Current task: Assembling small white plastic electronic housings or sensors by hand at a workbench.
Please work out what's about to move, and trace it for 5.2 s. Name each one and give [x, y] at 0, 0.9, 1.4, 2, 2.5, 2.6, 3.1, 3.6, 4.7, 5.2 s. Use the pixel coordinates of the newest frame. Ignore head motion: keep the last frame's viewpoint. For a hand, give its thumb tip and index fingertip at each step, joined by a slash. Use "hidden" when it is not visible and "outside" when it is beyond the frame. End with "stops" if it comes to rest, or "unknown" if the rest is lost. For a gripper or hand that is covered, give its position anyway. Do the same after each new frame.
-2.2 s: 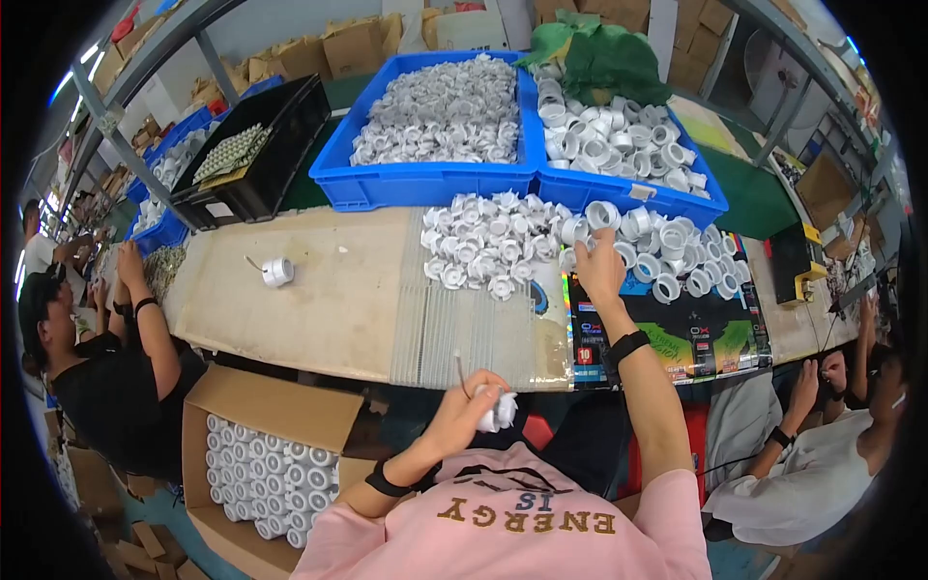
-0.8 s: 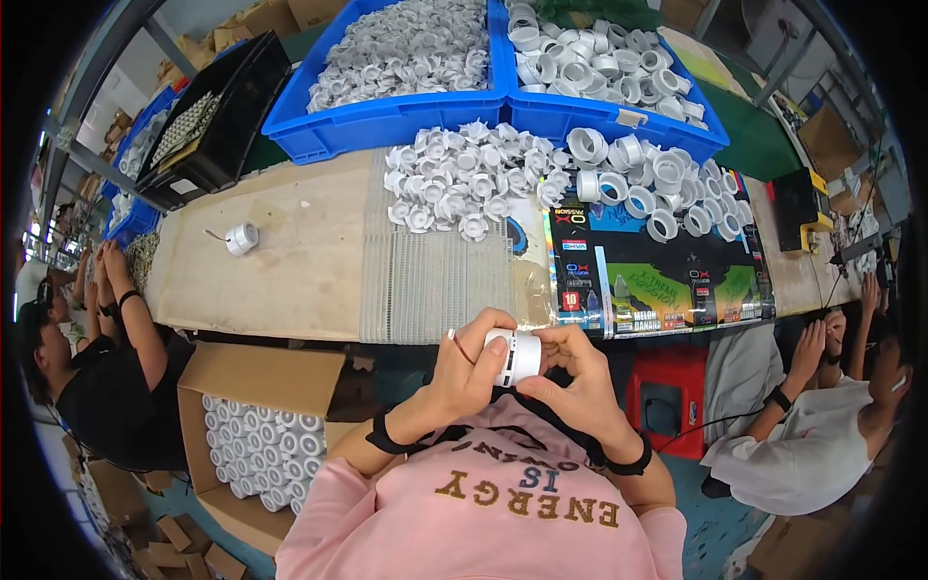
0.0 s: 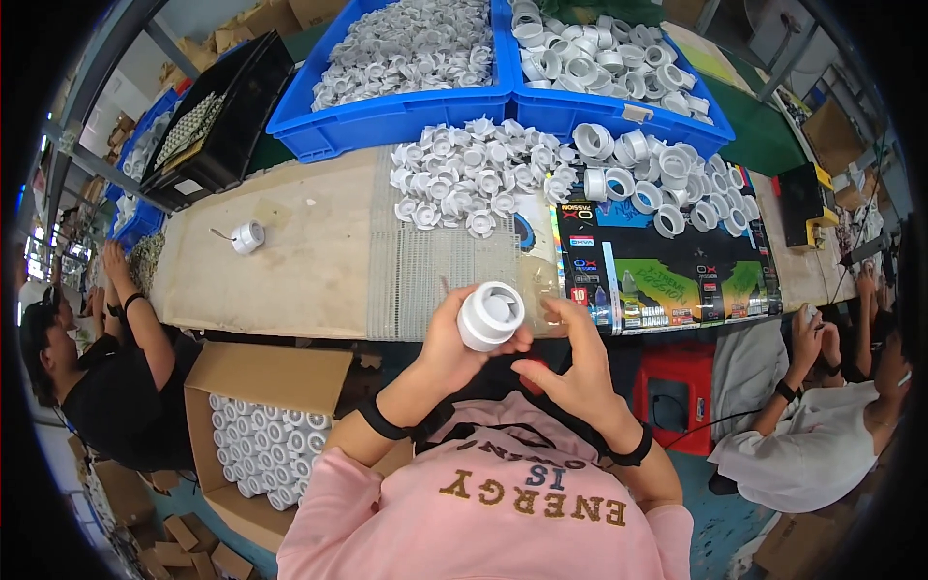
white round housing with wire: [483, 325] [268, 244] [220, 223] stops
small white pronged insert: hidden hidden hidden [500, 208] [501, 217] [501, 218] [503, 227] [503, 223] [501, 224] [499, 212]
left hand: [471, 290]/[514, 311] [290, 252]/[262, 229] [442, 228]/[433, 190] [502, 227]/[504, 196] [506, 245]/[510, 211] [506, 247]/[512, 213] [506, 251]/[507, 230] [500, 238]/[501, 220] [501, 233]/[496, 218] [506, 218]/[499, 208]
right hand: [519, 366]/[549, 299] [592, 303]/[598, 288] [591, 299]/[591, 292] [584, 305]/[584, 301] stops

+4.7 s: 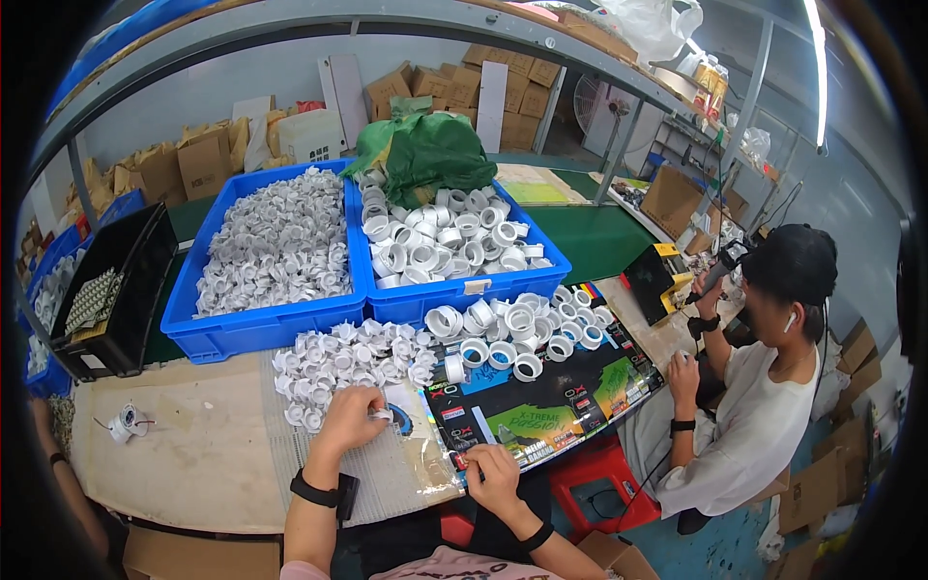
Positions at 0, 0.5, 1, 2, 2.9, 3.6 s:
small white pronged insert: [381, 413] [377, 403] [370, 399] [366, 392] hidden hidden
white round housing with wire: hidden hidden hidden hidden [603, 357] [482, 470]
left hand: [382, 421]/[375, 409] [383, 407]/[376, 399] [378, 408]/[368, 409] [377, 396]/[363, 399] [370, 376]/[364, 391] [478, 453]/[486, 457]
right hand: [475, 460]/[471, 458] [473, 462]/[470, 458] [474, 461]/[471, 457] [474, 462]/[471, 459] [594, 365]/[618, 353] [492, 482]/[494, 436]

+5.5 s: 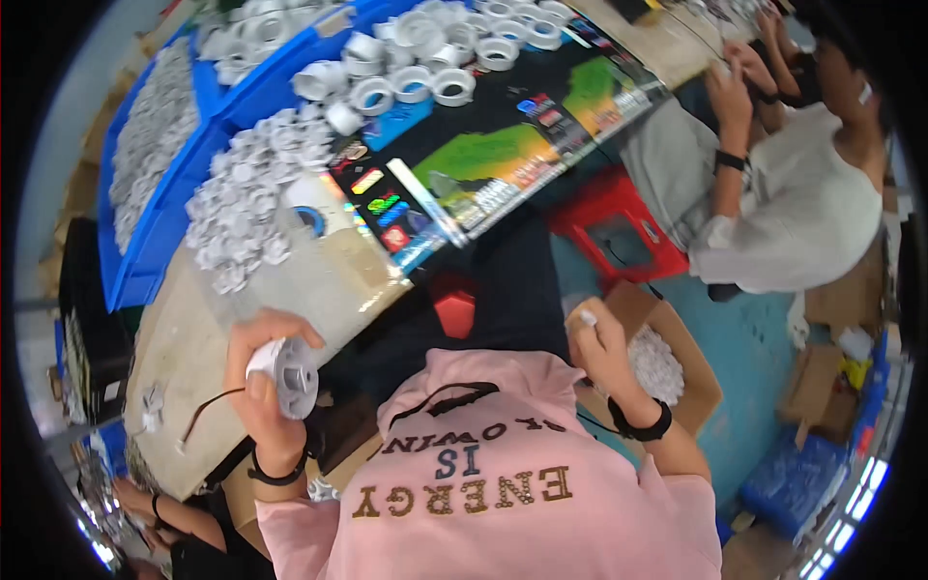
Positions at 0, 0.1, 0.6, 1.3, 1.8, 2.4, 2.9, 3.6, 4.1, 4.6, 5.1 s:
white round housing with wire: [284, 377] [299, 389] [367, 377] [366, 377] [333, 376] [340, 343] [372, 352] [350, 343] [355, 333] [227, 408] [267, 418]
small white pronged insert: hidden hidden hidden hidden [312, 170] [379, 327] [391, 354] [365, 333] [368, 321] [230, 399] [275, 411]
white plastic ring cover: [452, 87] [452, 87] [452, 87] [452, 87] [452, 87] [452, 87] [452, 87] [422, 115] [200, 358] [182, 430] [212, 384]
left hand: [257, 377]/[292, 327] [264, 382]/[309, 348] [347, 362]/[381, 334] [342, 363]/[378, 344] [299, 358]/[336, 340] [322, 331]/[340, 312] [350, 352]/[351, 335] [325, 327]/[352, 298] [316, 304]/[359, 296] [215, 407]/[214, 391] [240, 421]/[262, 393]
right hand: [574, 327]/[572, 330] [630, 336]/[641, 328] [552, 238]/[551, 213] [392, 151]/[391, 122] [322, 196]/[311, 158] [392, 346]/[358, 311] [404, 367]/[373, 329] [463, 127]/[479, 81] [412, 253]/[393, 228] [394, 250]/[377, 231] [357, 332]/[327, 304]

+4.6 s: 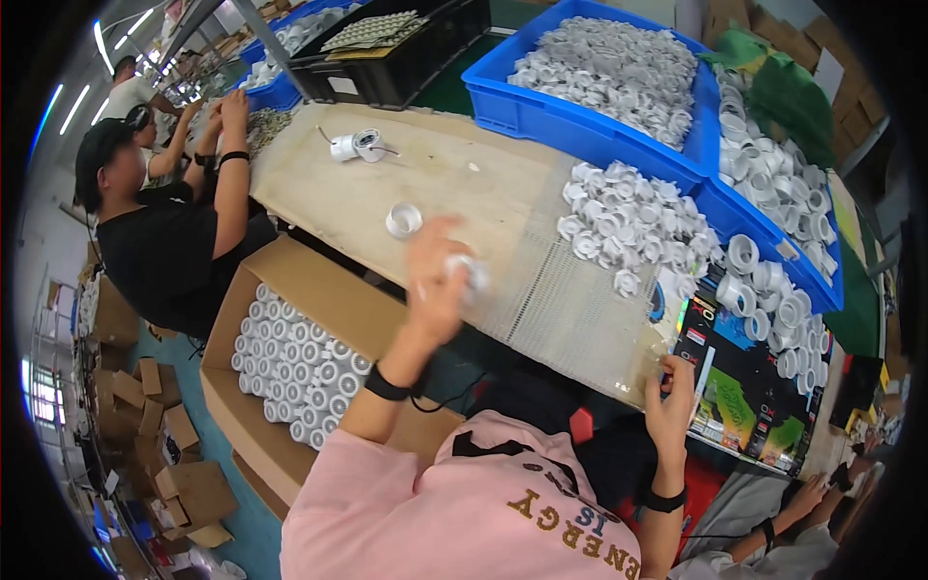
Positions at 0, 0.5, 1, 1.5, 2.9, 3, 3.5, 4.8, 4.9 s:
white round housing with wire: [463, 278] [502, 345] [584, 391] [601, 402] [597, 377] [598, 375] [617, 415] [392, 188] [392, 188]
small white pronged insert: [477, 281] [517, 353] [599, 401] hidden hidden hidden hidden hidden hidden
white plastic ring cover: [403, 220] [550, 294] [646, 409] [628, 413] [624, 386] [626, 383] [642, 411] hidden hidden
left hand: [464, 267]/[468, 255] [495, 320]/[514, 324] [593, 372]/[605, 385] [610, 384]/[612, 383] [598, 343]/[620, 358] [598, 341]/[620, 354] [623, 382]/[636, 393] [490, 216]/[474, 172] [564, 327]/[573, 290]
right hand: [655, 379]/[664, 359] [612, 394]/[627, 363] [631, 425]/[654, 384] [624, 415]/[621, 397] [593, 421]/[635, 386] [592, 422]/[634, 385] [589, 434]/[639, 398] [623, 457]/[630, 429] [563, 507]/[545, 482]

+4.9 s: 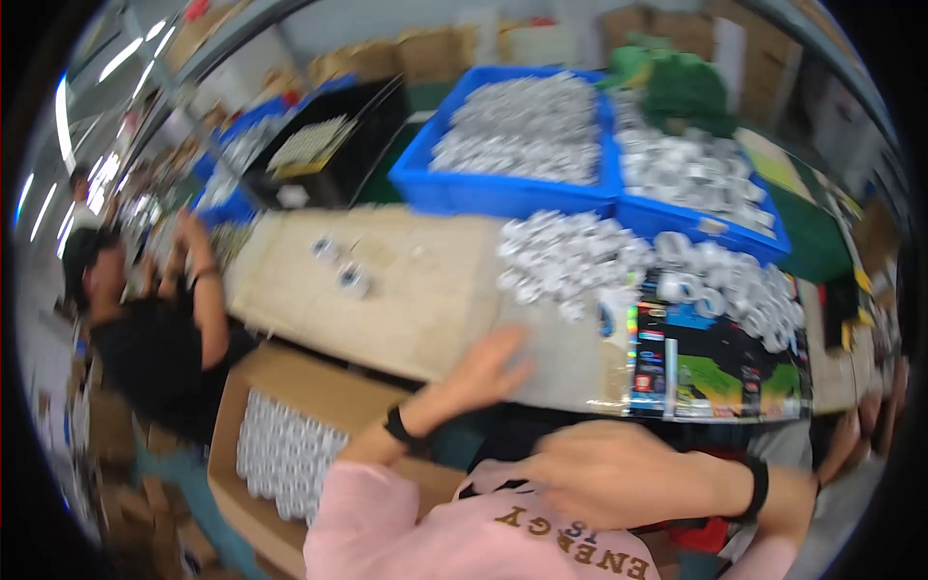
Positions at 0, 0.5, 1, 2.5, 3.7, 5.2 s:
left hand: [526, 367]/[524, 335] [547, 380]/[549, 372] [511, 373]/[514, 367] [512, 356]/[516, 350] [539, 379]/[544, 376] [622, 404]/[629, 380]
right hand: [550, 500]/[524, 481] [471, 494]/[451, 462] [399, 515]/[375, 484] [309, 565]/[291, 534] outside/[363, 564] [643, 434]/[653, 409]

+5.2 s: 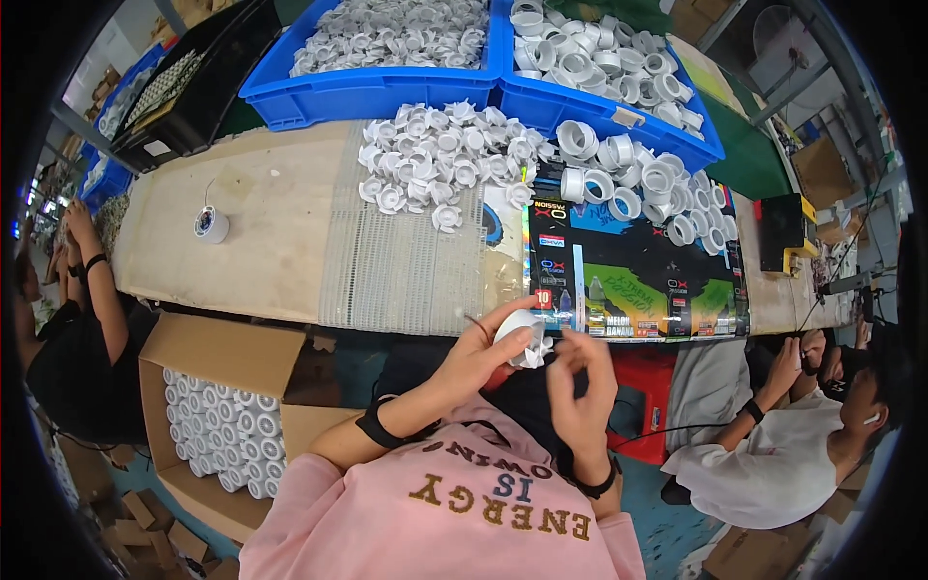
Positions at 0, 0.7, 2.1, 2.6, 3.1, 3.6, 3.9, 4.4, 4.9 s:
white round housing with wire: [518, 336] [513, 400] [518, 443] [476, 383] [451, 379] [422, 373] [450, 371] [444, 340] [482, 357]
small white pronged insert: [538, 349] [526, 405] [535, 448] hidden hidden hidden hidden hidden hidden
small white pronged insert: [447, 217] [447, 217] [447, 217] [447, 217] [447, 217] [447, 217] [446, 216] [480, 351] [496, 368]
left hand: [525, 330]/[533, 296] [523, 383]/[520, 384] [529, 446]/[537, 427] [484, 362]/[488, 368] [455, 356]/[473, 359] [418, 345]/[444, 353] [452, 342]/[473, 353] [447, 321]/[457, 321] [494, 345]/[488, 335]
right hand: [554, 366]/[564, 337] [507, 429]/[520, 403] [522, 457]/[510, 455] [613, 507]/[630, 503] [541, 367]/[543, 336] [524, 195]/[534, 172] [456, 236]/[469, 209] [490, 370]/[492, 331] [493, 383]/[502, 349]

